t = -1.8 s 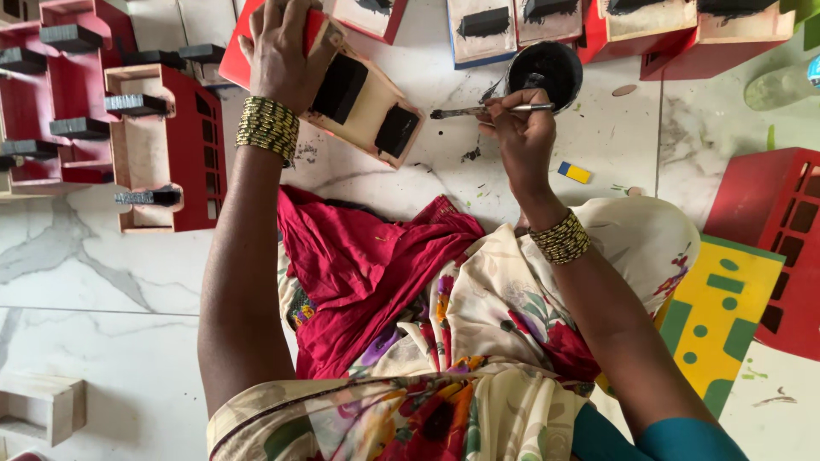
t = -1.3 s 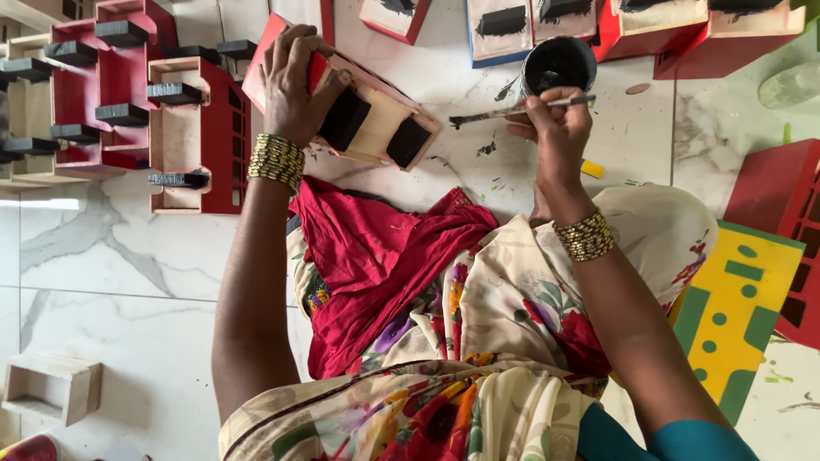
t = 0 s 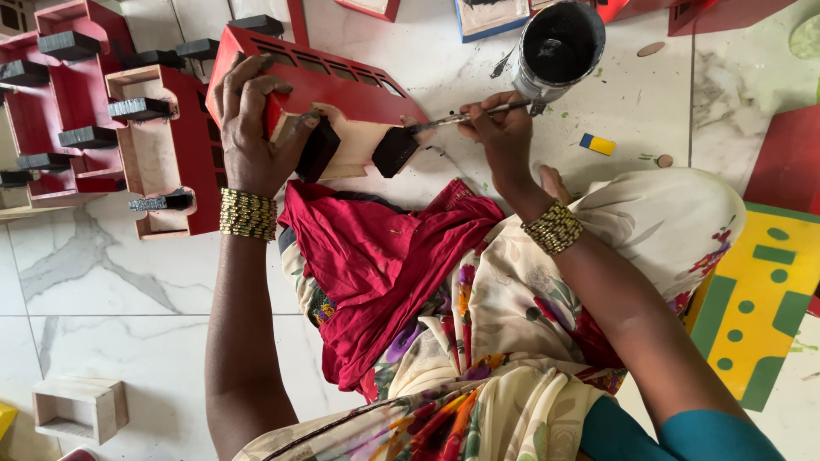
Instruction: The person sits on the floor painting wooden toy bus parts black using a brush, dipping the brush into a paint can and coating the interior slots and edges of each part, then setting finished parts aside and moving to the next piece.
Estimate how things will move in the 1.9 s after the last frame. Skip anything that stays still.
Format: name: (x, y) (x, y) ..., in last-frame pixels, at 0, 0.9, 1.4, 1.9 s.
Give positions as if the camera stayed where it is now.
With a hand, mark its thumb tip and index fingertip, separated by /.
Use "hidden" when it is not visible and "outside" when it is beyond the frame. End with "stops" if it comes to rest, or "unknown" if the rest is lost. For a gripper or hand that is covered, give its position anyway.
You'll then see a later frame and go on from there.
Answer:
red wooden toy bus with black wheels: (323, 109) (338, 94) stops
thin paintbrush: (469, 117) (464, 137) (447, 140) (447, 153)
left hand: (310, 120)/(280, 89) (412, 62)/(381, 24) (419, 79)/(390, 42) (427, 70)/(393, 31)
right hand: (475, 108)/(486, 106) (465, 142)/(469, 136) (450, 143)/(449, 138) (451, 152)/(449, 148)

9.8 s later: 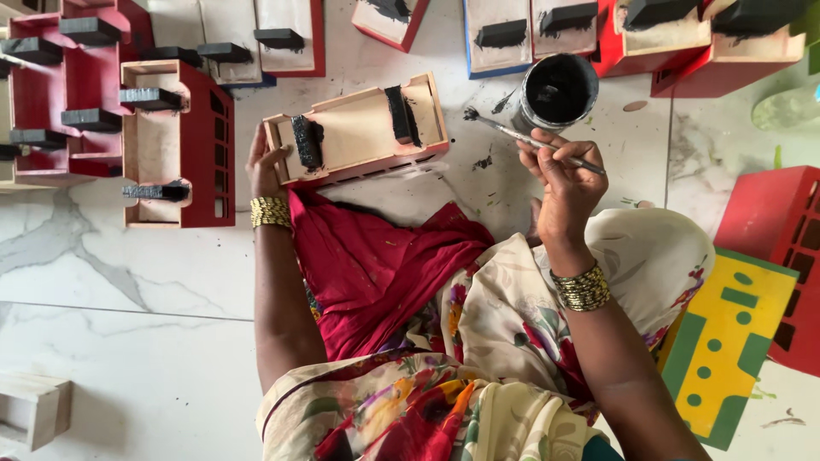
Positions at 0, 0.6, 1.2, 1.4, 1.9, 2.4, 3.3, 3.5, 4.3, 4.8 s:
red wooden toy bus with black wheels: (356, 131) (348, 162) (331, 175) (328, 170) (329, 172) (335, 169) (341, 159) (348, 155) (321, 152) (287, 166)
thin paintbrush: (534, 142) (524, 191) (506, 221) (502, 213) (488, 214) (490, 216) (547, 202) (554, 199) (526, 192) (526, 221)
left hand: (287, 143)/(264, 110) (238, 194)/(268, 183) (220, 189)/(249, 170) (235, 174)/(244, 164) (242, 177)/(229, 165) (257, 170)/(248, 173) (244, 136)/(228, 144) (253, 150)/(241, 160) (233, 161)/(228, 151) (212, 200)/(193, 203)
right hand: (544, 150)/(556, 154) (530, 190)/(546, 196) (513, 216)/(528, 220) (509, 211)/(522, 214) (495, 209)/(507, 212) (495, 211)/(508, 212) (558, 206)/(576, 209) (566, 201)/(586, 205) (534, 193)/(552, 196) (533, 218)/(552, 220)

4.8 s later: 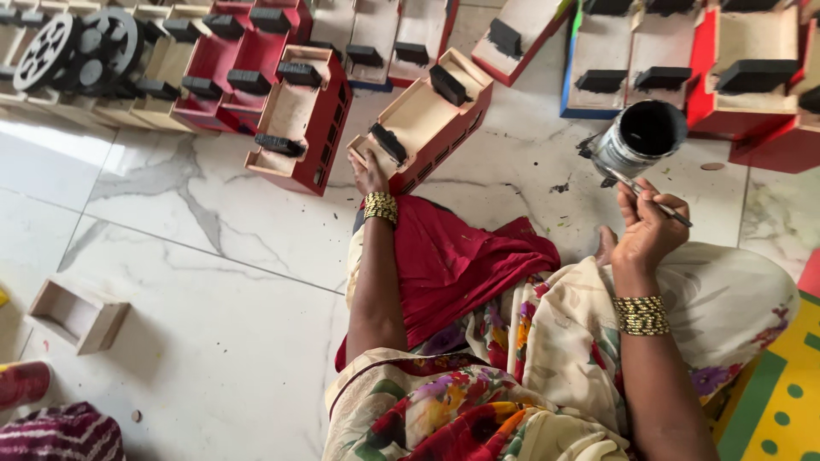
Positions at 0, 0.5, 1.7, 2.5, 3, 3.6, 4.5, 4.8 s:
red wooden toy bus with black wheels: (423, 122) (464, 148) (448, 121) (453, 118) (451, 118) (455, 115) (458, 117) (470, 122)
thin paintbrush: (635, 188) (612, 177) (491, 67) (527, 91) (428, 84) (431, 64) (553, 87) (564, 103)
left hand: (362, 129)/(336, 136) (401, 124)/(385, 109) (393, 98)/(382, 85) (387, 93)/(388, 84) (377, 94)/(387, 85) (379, 95)/(390, 86) (392, 93)/(391, 85) (401, 100)/(399, 92)
right hand: (643, 186)/(662, 188) (617, 177)/(627, 179) (487, 70)/(490, 69) (524, 97)/(528, 98) (431, 90)/(432, 90) (432, 70)/(434, 73) (552, 90)/(558, 90) (569, 99)/(580, 97)

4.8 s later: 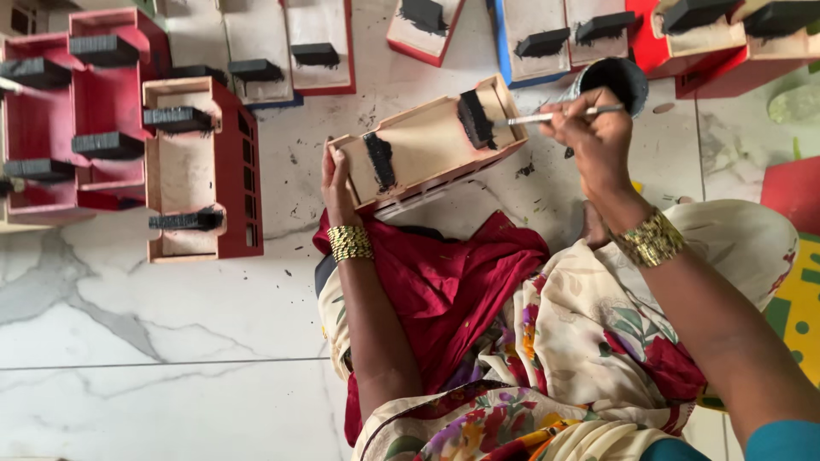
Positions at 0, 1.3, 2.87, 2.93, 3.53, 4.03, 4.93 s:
red wooden toy bus with black wheels: (429, 146) (425, 146) (291, 187) (287, 188) (279, 174) (288, 177) (288, 177)
thin paintbrush: (553, 117) (616, 85) (663, 171) (662, 171) (654, 177) (641, 173) (628, 168)
yellow and green toy bus: (794, 305) (794, 305) (794, 305) (794, 305) (794, 305) (794, 305) (814, 331)
left hand: (337, 144)/(328, 128) (366, 148)/(360, 135) (298, 270)/(262, 283) (314, 266)/(260, 285) (306, 245)/(242, 277) (575, 264)/(562, 231) outside
right hand: (559, 110)/(574, 107) (620, 86)/(636, 83) (675, 171)/(700, 172) (674, 172)/(698, 173) (668, 174)/(693, 173) (666, 169)/(679, 167) (655, 168)/(663, 164)

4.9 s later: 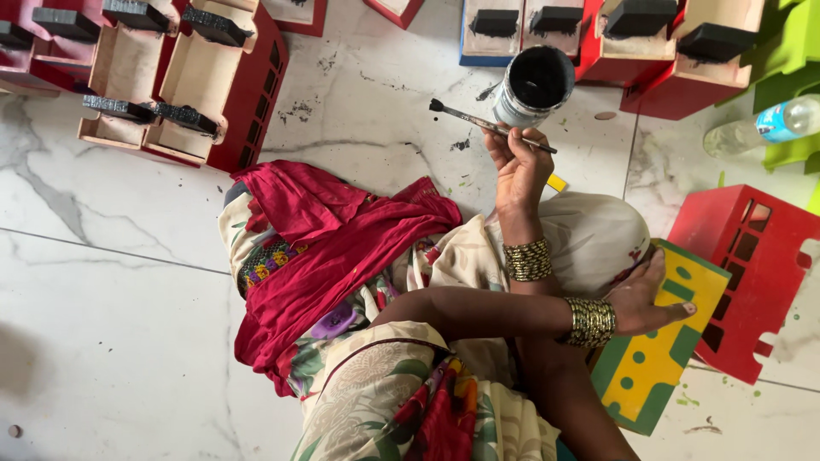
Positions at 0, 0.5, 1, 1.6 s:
yellow and green toy bus: (659, 336) (661, 352) (660, 352) (657, 360)
left hand: (708, 309)/(663, 240) (708, 322)/(690, 244) (701, 336)/(670, 262) (735, 325)/(654, 254)

